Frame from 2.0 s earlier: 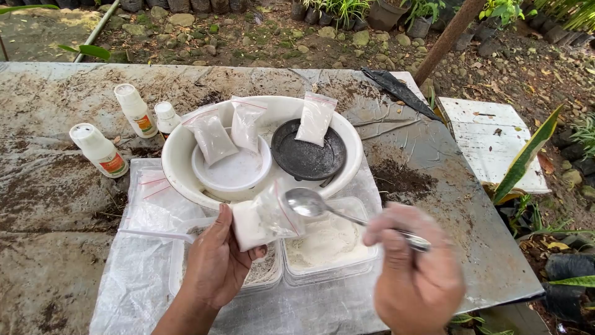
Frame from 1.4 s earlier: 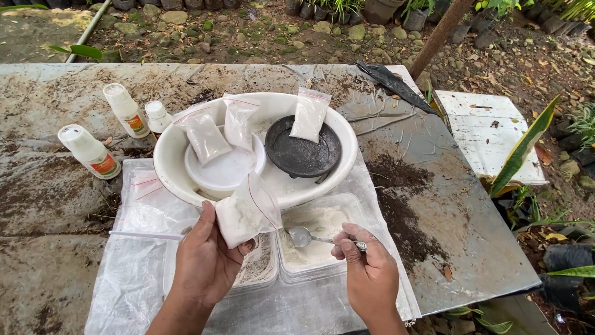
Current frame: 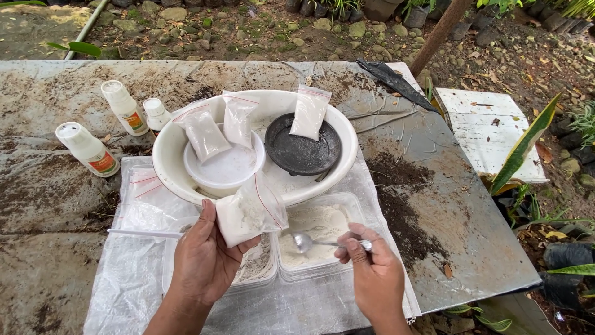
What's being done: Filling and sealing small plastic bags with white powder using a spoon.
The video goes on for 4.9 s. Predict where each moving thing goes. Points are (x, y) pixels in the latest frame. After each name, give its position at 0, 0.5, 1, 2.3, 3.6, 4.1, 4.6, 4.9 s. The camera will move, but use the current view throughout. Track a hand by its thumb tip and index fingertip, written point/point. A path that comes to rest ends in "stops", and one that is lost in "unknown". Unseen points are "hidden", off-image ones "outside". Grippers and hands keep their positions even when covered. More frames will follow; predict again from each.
metal spoon: (327, 244) (353, 231) (352, 204) (371, 236) (354, 207) (313, 212) (355, 227) (320, 232)
left hand: (208, 202)/(234, 194) (216, 202)/(239, 197) (217, 202)/(241, 201) (209, 200)/(231, 193) (220, 201)/(242, 198) (216, 202)/(240, 196) (204, 200)/(231, 197) (204, 199)/(233, 195)
right hand: (347, 242)/(347, 228) (395, 230)/(393, 214) (404, 198)/(403, 181) (403, 233)/(406, 222) (406, 205)/(406, 187) (329, 228)/(328, 205) (397, 231)/(399, 214) (342, 225)/(341, 211)

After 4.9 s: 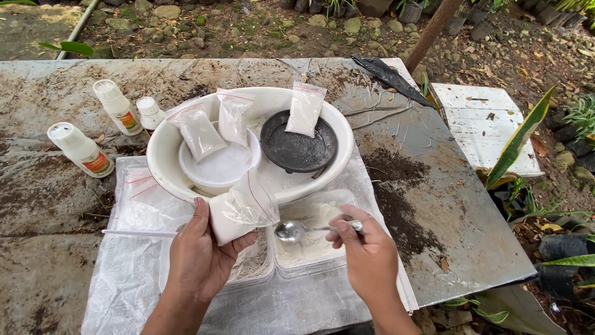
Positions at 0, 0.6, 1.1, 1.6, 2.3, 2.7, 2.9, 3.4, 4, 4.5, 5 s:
small zip bag of white powder: (241, 210) (243, 213) (243, 213) (251, 215) (252, 216) (246, 214) (243, 213) (243, 213) (244, 213) (249, 216) (250, 215)
metal spoon: (316, 229) (368, 223) (362, 231) (373, 205) (318, 195) (336, 206) (358, 217) (339, 222) (349, 223) (357, 202) (316, 195)
left hand: (199, 198)/(228, 194) (202, 199)/(229, 192) (202, 199)/(229, 193) (213, 201)/(236, 198) (211, 201)/(235, 198) (203, 200)/(231, 193) (199, 199)/(228, 191) (199, 199)/(226, 191) (202, 199)/(226, 192) (208, 201)/(233, 195) (208, 200)/(232, 194)
right hand: (338, 222)/(337, 208) (394, 219)/(398, 209) (393, 225)/(395, 213) (426, 201)/(428, 184) (347, 194)/(350, 170) (385, 218)/(382, 204) (405, 220)/(408, 206) (366, 220)/(367, 209) (380, 219)/(381, 209) (412, 196)/(415, 180) (345, 195)/(353, 175)

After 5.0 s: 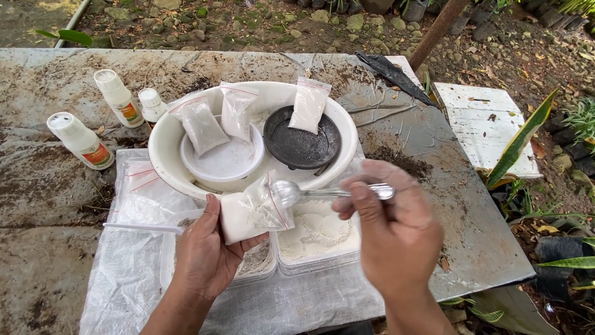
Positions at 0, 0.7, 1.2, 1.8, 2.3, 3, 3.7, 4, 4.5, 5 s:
metal spoon: (325, 193) (354, 218) (358, 228) (367, 215) (342, 183) (307, 202) (321, 222) (356, 216) (358, 221) (373, 204)
right hand: (355, 193)/(364, 173) (388, 216)/(389, 203) (390, 218)/(390, 209) (405, 203)/(405, 190) (394, 166)/(396, 151) (328, 217)/(323, 205) (343, 210)/(345, 201) (378, 211)/(385, 201) (390, 216)/(391, 207) (429, 198)/(430, 184)

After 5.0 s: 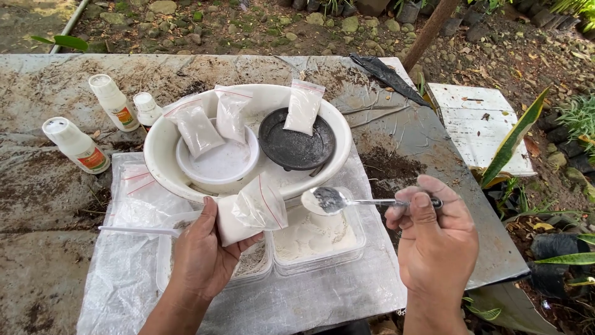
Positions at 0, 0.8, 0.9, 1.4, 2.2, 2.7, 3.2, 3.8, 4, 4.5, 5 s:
small zip bag of white powder: (250, 212) (243, 211) (244, 210) (245, 211) (249, 212) (250, 212) (245, 212) (248, 213) (246, 211) (243, 208) (228, 206)
metal spoon: (366, 202) (262, 199) hidden (333, 225) (357, 210) hidden (281, 189) (344, 203) (334, 208) (335, 215) (335, 215)
left hand: (210, 199)/(232, 192) (202, 197)/(228, 187) (202, 195)/(228, 188) (204, 196)/(230, 191) (210, 198)/(230, 192) (210, 198)/(231, 192) (205, 198)/(231, 191) (206, 197)/(231, 191) (205, 198)/(230, 190) (201, 196)/(226, 188) (187, 196)/(223, 181)
right hand: (420, 196)/(421, 182) (342, 201)/(339, 191) (388, 199)/(391, 183) (358, 222)/(359, 210) (400, 204)/(399, 193) (378, 170)/(378, 158) (327, 207)/(321, 192) (373, 192)/(374, 183) (360, 198)/(361, 189) (353, 194)/(362, 182) (240, 213)/(250, 190)

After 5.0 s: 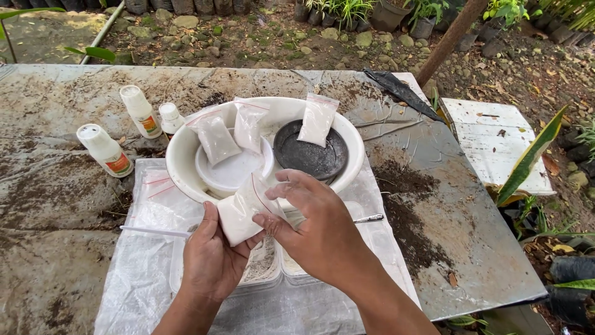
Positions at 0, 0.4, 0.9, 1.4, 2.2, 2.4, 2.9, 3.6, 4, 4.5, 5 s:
small zip bag of white powder: (244, 212) (234, 208) (246, 209) (245, 207) (247, 198) (247, 198) (248, 199) (251, 201) (251, 203) (259, 210) (269, 217)
metal spoon: (360, 220) (360, 220) (360, 220) (360, 220) (339, 231) (338, 227) (343, 226) (355, 242) (369, 245) (384, 239) (372, 222)
left hand: (207, 201)/(241, 188) (202, 202)/(235, 187) (211, 204)/(253, 190) (228, 213)/(247, 198) (219, 208)/(240, 193) (218, 207)/(239, 192) (219, 208)/(238, 194) (223, 209)/(242, 197) (223, 209)/(243, 198) (227, 209)/(243, 198) (237, 211)/(256, 203)
right hand: (259, 219)/(268, 197) (243, 202)/(254, 205) (236, 190)/(247, 188) (248, 209)/(260, 205) (368, 227)/(373, 220) (370, 221)/(372, 210) (346, 223)/(335, 222) (376, 250)/(363, 245) (383, 256)/(377, 246) (419, 245)/(408, 241) (430, 232)/(412, 225)

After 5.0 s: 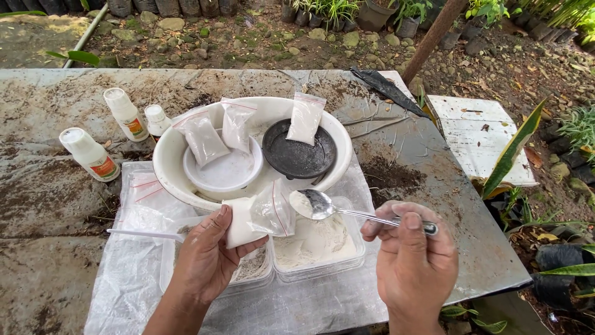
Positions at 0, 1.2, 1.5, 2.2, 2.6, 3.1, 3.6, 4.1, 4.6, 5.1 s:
small zip bag of white powder: (258, 215) (248, 210) (249, 208) (258, 215) (252, 214) (246, 208) (246, 209) (245, 210) (250, 211) (256, 217)
metal spoon: (355, 213) (354, 226) (345, 226) (347, 200) (318, 209) (316, 230) (341, 226) (333, 226) (347, 227) (344, 207)
left hand: (226, 209)/(244, 201) (217, 206)/(235, 194) (218, 206)/(237, 196) (225, 208)/(242, 199) (220, 208)/(241, 199) (214, 204)/(232, 194) (214, 205)/(232, 195) (216, 204)/(233, 196) (218, 207)/(236, 198) (223, 208)/(243, 200)
right hand: (412, 221)/(394, 215) (379, 224)/(369, 223) (372, 222)/(362, 222) (394, 199)/(382, 196) (355, 227)/(340, 222) (335, 225)/(330, 225) (363, 226)/(357, 223) (347, 225)/(342, 223) (378, 226)/(369, 224) (389, 210)/(380, 202)

